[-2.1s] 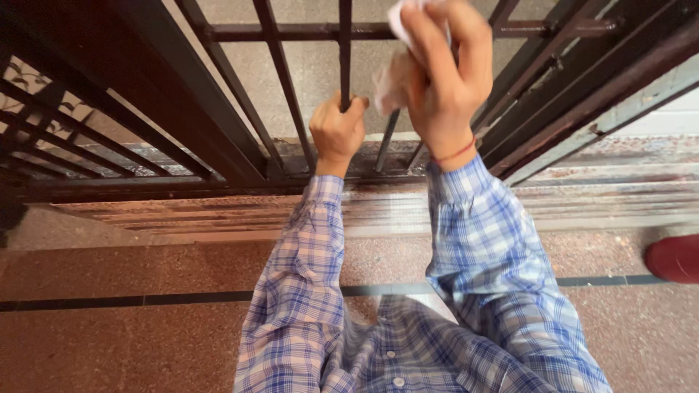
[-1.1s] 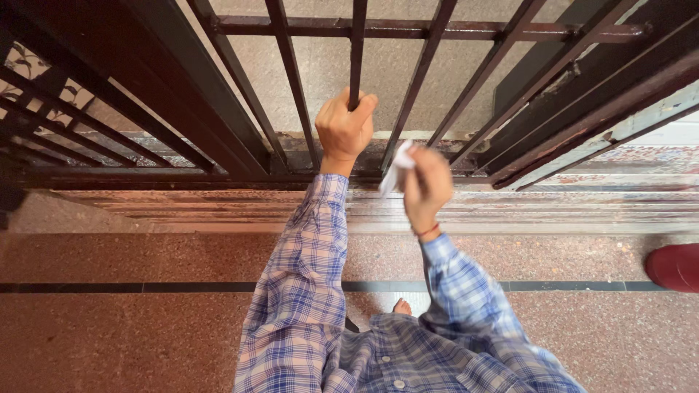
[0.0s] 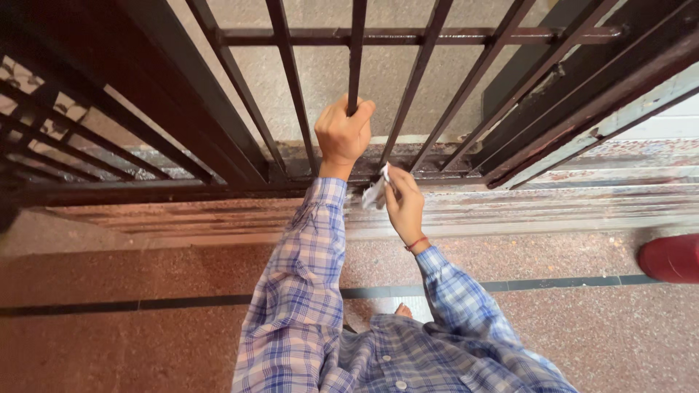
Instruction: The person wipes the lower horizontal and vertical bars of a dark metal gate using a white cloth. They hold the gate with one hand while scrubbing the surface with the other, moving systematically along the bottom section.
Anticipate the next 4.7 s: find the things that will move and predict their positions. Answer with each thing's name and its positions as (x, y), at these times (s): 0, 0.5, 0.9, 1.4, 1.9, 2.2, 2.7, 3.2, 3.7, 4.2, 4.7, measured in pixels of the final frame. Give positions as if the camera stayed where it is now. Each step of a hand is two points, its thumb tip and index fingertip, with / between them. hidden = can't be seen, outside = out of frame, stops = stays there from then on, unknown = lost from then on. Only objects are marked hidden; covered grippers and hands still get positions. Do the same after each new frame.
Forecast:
white cloth: (377, 189) (385, 82) (381, 101) (358, 186) (389, 96) (366, 61) (347, 169) (359, 109) (345, 166) (336, 187) (335, 70)
left hand: (363, 106)/(372, 105) (369, 112)/(360, 108) (362, 115)/(360, 108) (299, 138)/(286, 123) (272, 89)/(287, 99) (278, 90)/(289, 97) (269, 85)/(278, 92) stops
right hand: (388, 183)/(387, 169) (402, 75)/(413, 75) (381, 97)/(384, 101) (363, 179)/(368, 176) (394, 96)/(395, 86) (383, 70)/(362, 40) (352, 178)/(339, 162) (386, 100)/(392, 80) (361, 147)/(361, 134) (346, 173)/(350, 164) (341, 62)/(341, 66)

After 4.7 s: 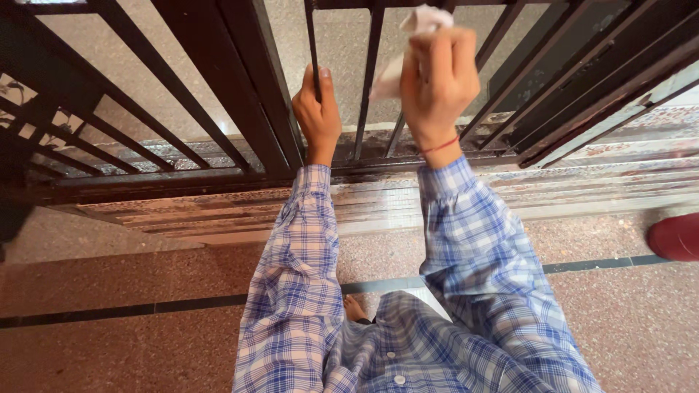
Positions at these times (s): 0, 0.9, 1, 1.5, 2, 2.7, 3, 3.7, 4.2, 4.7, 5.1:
white cloth: (410, 46) (380, 173) (377, 144) (365, 53) (356, 162) (363, 76) (356, 138) (362, 194) (360, 209) (348, 108) (360, 25)
left hand: (323, 68)/(327, 80) (320, 69)/(325, 81) (319, 69)/(324, 82) (321, 69)/(326, 77) (320, 71)/(325, 77) (319, 72)/(325, 79) (320, 72)/(325, 80) (318, 76)/(325, 83) (349, 206)/(350, 197) (339, 113)/(326, 93) (355, 45)/(339, 15)
right hand: (414, 38)/(419, 41) (383, 165)/(383, 155) (385, 137)/(390, 124) (371, 52)/(365, 21) (361, 169)/(350, 151) (381, 61)/(390, 30) (367, 124)/(373, 105) (372, 180)/(366, 166) (360, 194)/(368, 171) (446, 74)/(441, 70) (449, 76)/(443, 74)

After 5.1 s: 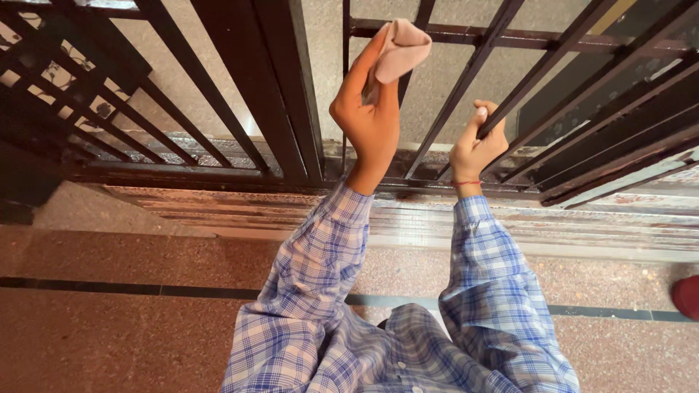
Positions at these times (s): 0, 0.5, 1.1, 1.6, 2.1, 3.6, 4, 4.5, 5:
white cloth: (400, 51) (384, 149) (354, 216) (332, 60) (346, 110) (346, 68) (337, 158) (347, 192) (375, 103)
left hand: (392, 69)/(382, 40) (379, 158)/(375, 143) (347, 218)/(339, 205) (330, 73)/(312, 49) (336, 124)/(330, 103) (336, 81)/(324, 56) (331, 168)/(326, 152) (336, 187)/(332, 177) (365, 72)/(355, 65)

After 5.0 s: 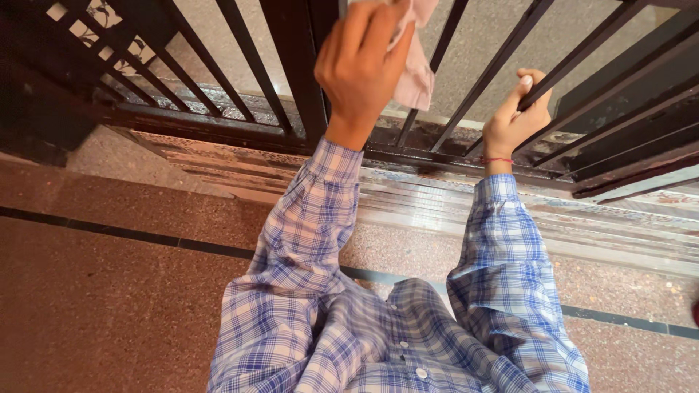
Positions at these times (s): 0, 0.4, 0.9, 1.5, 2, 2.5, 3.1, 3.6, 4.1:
white cloth: (413, 57) (381, 137) (394, 82) (389, 98) (375, 146) (413, 57) (381, 150) (396, 136) (391, 141)
left hand: (405, 23)/(397, 12) (379, 133)/(379, 133) (389, 79)/(385, 68) (383, 102)/(383, 102) (374, 151)/(367, 151) (407, 14)/(395, 1) (373, 157)/(370, 154) (390, 144)/(389, 135) (388, 155)/(389, 145)

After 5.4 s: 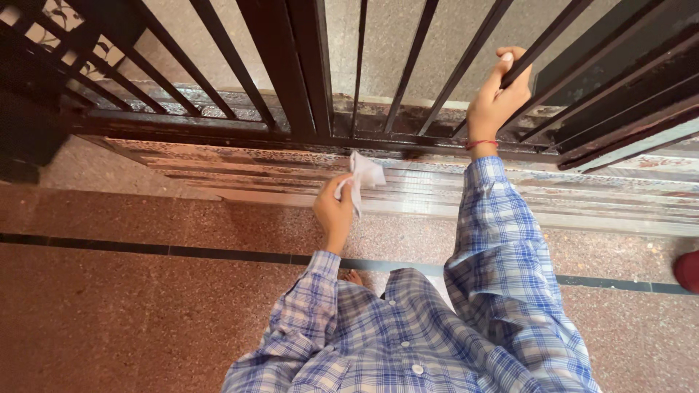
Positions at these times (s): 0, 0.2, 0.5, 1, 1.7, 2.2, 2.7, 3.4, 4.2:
white cloth: (362, 178) (358, 161) (392, 171) (384, 183) (396, 132) (380, 132) (448, 146) (427, 129) (480, 170)
left hand: (349, 182)/(347, 174) (342, 170)/(340, 162) (374, 175)/(374, 164) (369, 166)/(369, 158) (357, 74)/(354, 84) (356, 71)/(355, 81) (356, 71)/(356, 79) (357, 72)/(355, 82) (344, 76)/(346, 88)
right hand: (510, 56)/(500, 55) (442, 118)/(477, 102) (401, 173)/(396, 164) (399, 175)/(393, 171) (394, 147)/(391, 130) (392, 135)/(387, 115) (451, 151)/(454, 143) (416, 149)/(422, 121) (481, 180)/(476, 178)

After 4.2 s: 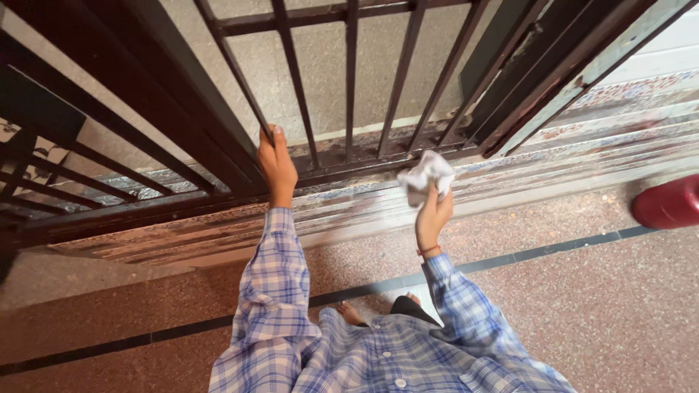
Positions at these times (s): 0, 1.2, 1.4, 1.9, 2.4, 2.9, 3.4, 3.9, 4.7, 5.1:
white cloth: (427, 177) (434, 196) (466, 146) (435, 129) (438, 134) (457, 193) (473, 131) (474, 155) (453, 163) (442, 128)
left hand: (277, 129)/(282, 138) (305, 148)/(272, 148) (369, 156)/(330, 142) (383, 178)/(354, 145) (384, 182)/(351, 149) (386, 176)/(346, 147) (386, 179)/(344, 150) (387, 178)/(344, 149) (386, 177)/(345, 151) (386, 181)/(349, 152)
right hand: (431, 186)/(426, 185) (446, 186)/(441, 185) (466, 160)/(470, 140) (420, 155)/(427, 127) (431, 163)/(434, 130) (461, 184)/(453, 189) (464, 158)/(469, 126) (476, 180)/(475, 154) (457, 176)/(454, 149) (434, 143)/(437, 120)

